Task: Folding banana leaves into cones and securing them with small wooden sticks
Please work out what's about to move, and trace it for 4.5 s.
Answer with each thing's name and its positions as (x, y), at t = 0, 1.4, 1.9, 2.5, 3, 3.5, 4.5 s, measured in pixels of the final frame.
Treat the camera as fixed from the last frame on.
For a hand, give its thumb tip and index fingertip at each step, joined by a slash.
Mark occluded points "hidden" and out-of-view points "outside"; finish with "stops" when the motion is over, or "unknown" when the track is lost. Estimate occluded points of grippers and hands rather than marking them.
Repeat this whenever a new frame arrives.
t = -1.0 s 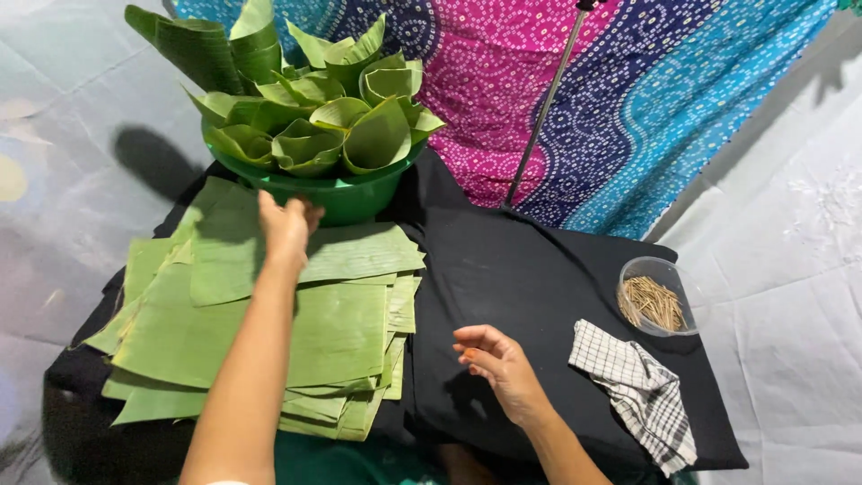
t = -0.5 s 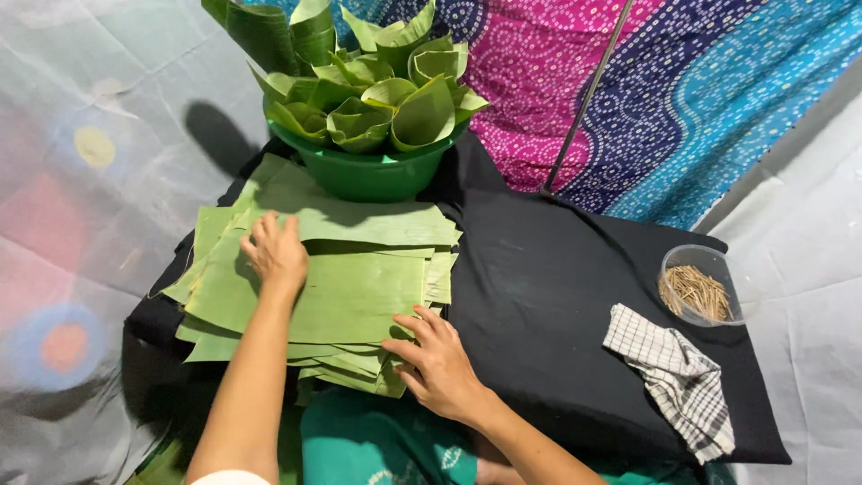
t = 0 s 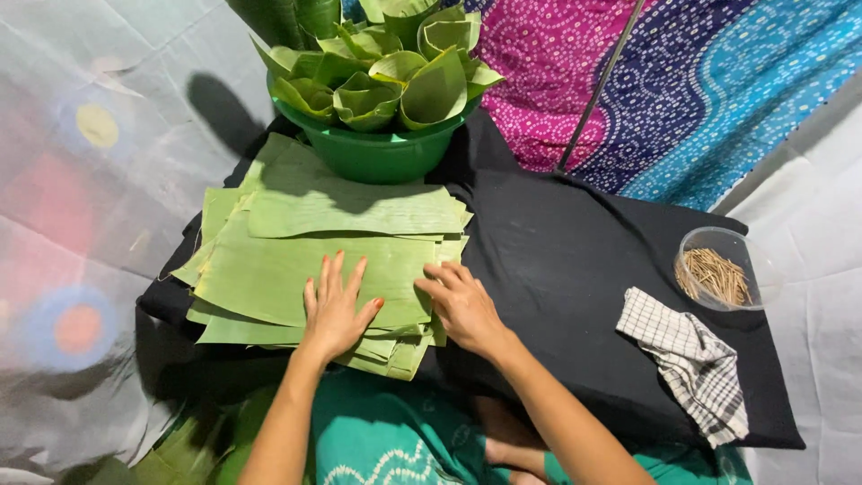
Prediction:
flat green banana leaf sheet: (318, 276) (312, 295) (332, 301) (446, 284) (576, 271) (569, 295) (588, 310)
white checkered cloth: (690, 360) (690, 360) (690, 360) (690, 360) (690, 360) (690, 360) (782, 319)
left hand: (378, 300)/(363, 261) (243, 338)/(221, 329) (258, 362)/(232, 345) (365, 330)/(349, 300) (495, 306)/(485, 281) (493, 325)/(481, 310) (504, 341)/(471, 298)
right hand: (435, 301)/(416, 283) (417, 288)/(426, 247) (434, 289)/(441, 280) (564, 274)/(565, 270) (696, 267)/(699, 261) (718, 301)/(706, 291) (850, 311)/(825, 272)

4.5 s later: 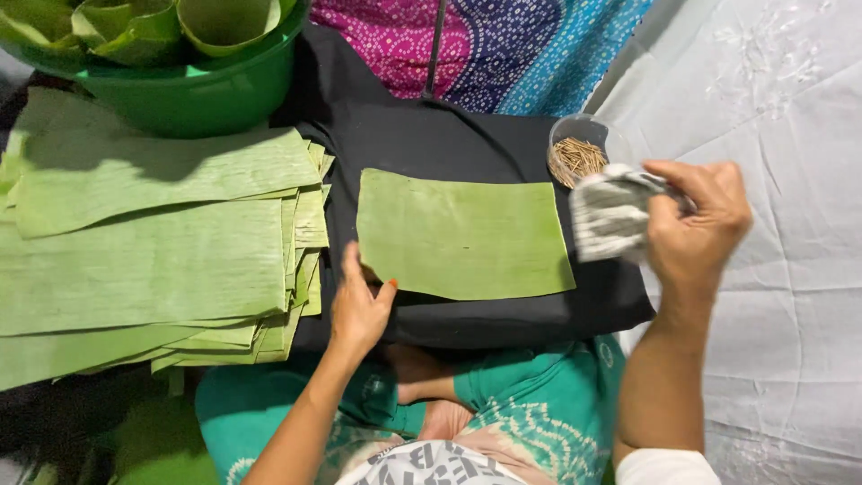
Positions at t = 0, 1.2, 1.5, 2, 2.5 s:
white checkered cloth: (620, 213) (438, 201) (534, 230) (591, 254) (603, 256)
left hand: (388, 285)/(347, 247) (389, 258)/(362, 225) (389, 260)/(361, 226) (385, 261)/(363, 225) (414, 250)/(428, 245)
right hand: (671, 194)/(652, 161) (414, 233)/(388, 188) (482, 210)/(477, 214) (560, 269)/(542, 234) (594, 274)/(607, 234)

